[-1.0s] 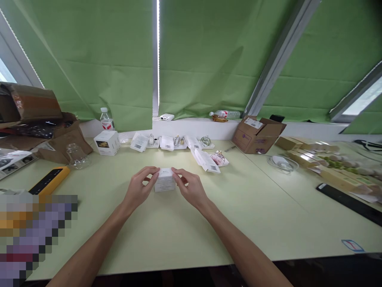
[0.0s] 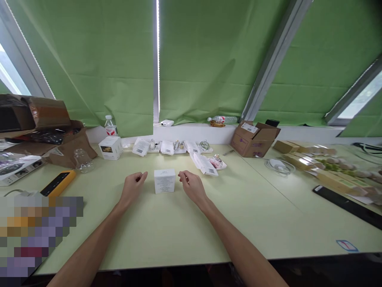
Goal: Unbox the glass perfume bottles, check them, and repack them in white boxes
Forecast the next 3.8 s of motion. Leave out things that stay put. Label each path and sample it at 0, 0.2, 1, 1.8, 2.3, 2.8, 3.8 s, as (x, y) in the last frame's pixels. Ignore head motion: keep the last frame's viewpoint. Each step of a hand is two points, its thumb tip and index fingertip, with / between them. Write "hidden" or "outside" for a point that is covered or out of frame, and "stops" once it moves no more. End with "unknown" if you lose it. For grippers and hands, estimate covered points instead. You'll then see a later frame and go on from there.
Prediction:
small white box with dark green picture: (165, 181) (165, 181) (165, 182) (164, 183) (162, 181) (161, 177) (112, 157)
left hand: (147, 175)/(139, 185) (145, 175)/(137, 186) (151, 186)/(159, 182) (164, 191)/(159, 169) (165, 189)/(165, 173) (170, 185)/(166, 170) (119, 165)/(113, 151)
right hand: (182, 173)/(179, 178) (181, 175)/(180, 181) (175, 183)/(174, 189) (172, 192)/(165, 188) (174, 187)/(171, 187) (176, 184)/(175, 190) (177, 184)/(175, 192)

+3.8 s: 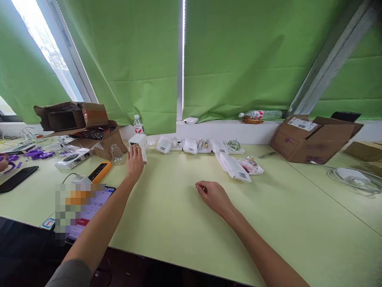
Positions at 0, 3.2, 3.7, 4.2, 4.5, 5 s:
right hand: (199, 185)/(197, 193) (196, 192)/(198, 200) (199, 189)/(198, 197) (204, 182)/(202, 187) (227, 171)/(231, 166) (230, 174)/(243, 171)

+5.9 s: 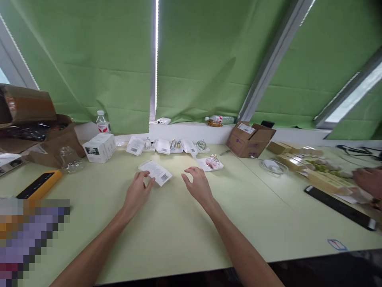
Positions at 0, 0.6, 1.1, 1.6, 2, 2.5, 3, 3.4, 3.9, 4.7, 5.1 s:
flat white carton with pink flower picture: (155, 172) (154, 172) (139, 175) (137, 173) (136, 174) (137, 175) (140, 177) stops
white cardboard insert: (207, 165) (206, 165) (204, 165) (196, 167) (185, 171) (179, 173) (172, 175) (168, 176) (166, 177) (164, 180) (165, 183)
pinkish glass perfume bottle: (213, 162) (213, 162) (212, 162) (204, 166) (195, 168) (189, 170) (183, 172) (179, 173) (179, 175) (176, 177) (176, 179)
left hand: (154, 179)/(151, 175) (165, 195)/(164, 177) (150, 181)/(146, 180) (154, 188)/(150, 180) (150, 185)/(146, 178) (145, 185)/(148, 179) (158, 184)/(158, 172) (161, 188)/(163, 181) (154, 183)/(158, 178) (158, 185)/(163, 182) (158, 188)/(165, 187)
right hand: (185, 174)/(185, 171) (189, 177)/(194, 169) (190, 176)/(194, 172) (182, 181)/(186, 177) (172, 188)/(175, 182) (168, 194)/(169, 181) (161, 201)/(159, 186) (177, 178)/(173, 176) (178, 178)/(182, 171) (175, 181)/(179, 179) (174, 182)/(178, 181)

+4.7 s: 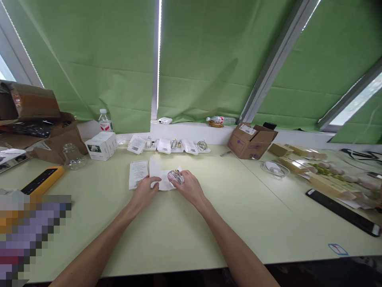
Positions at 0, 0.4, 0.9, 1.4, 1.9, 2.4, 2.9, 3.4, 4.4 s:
flat white carton with pink flower picture: (138, 174) (138, 174) (138, 174) (138, 174) (138, 174) (142, 175) (140, 173) (133, 165) (156, 168)
white cardboard insert: (164, 179) (164, 182) (167, 186) (171, 190) (174, 190) (173, 189) (173, 189) (164, 183) (172, 192)
pinkish glass perfume bottle: (175, 176) (176, 178) (177, 176) (180, 171) (187, 169) stops
left hand: (158, 184)/(163, 181) (157, 187)/(164, 186) (160, 189)/(166, 192) (160, 195)/(166, 199) (159, 191)/(163, 185) (147, 172)/(146, 166) (143, 180)/(138, 169) (138, 174)/(127, 164) (148, 173)/(159, 168)
right hand: (174, 180)/(178, 179) (173, 181)/(178, 180) (175, 178)/(179, 181) (178, 172)/(182, 175) (185, 170)/(188, 172) (189, 165)/(194, 160) (187, 168)/(185, 164) (166, 195)/(170, 201) (170, 179)/(166, 173)

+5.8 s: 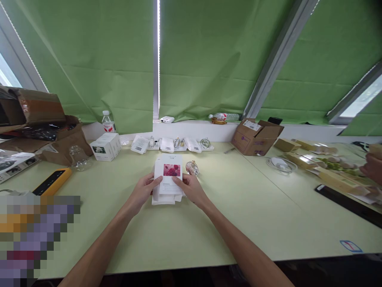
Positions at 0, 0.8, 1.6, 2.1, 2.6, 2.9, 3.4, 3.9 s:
right hand: (174, 178)/(173, 185) (175, 179)/(177, 188) (174, 179)/(182, 188) (174, 179)/(176, 188) (174, 180)/(177, 187) (174, 180)/(178, 188) stops

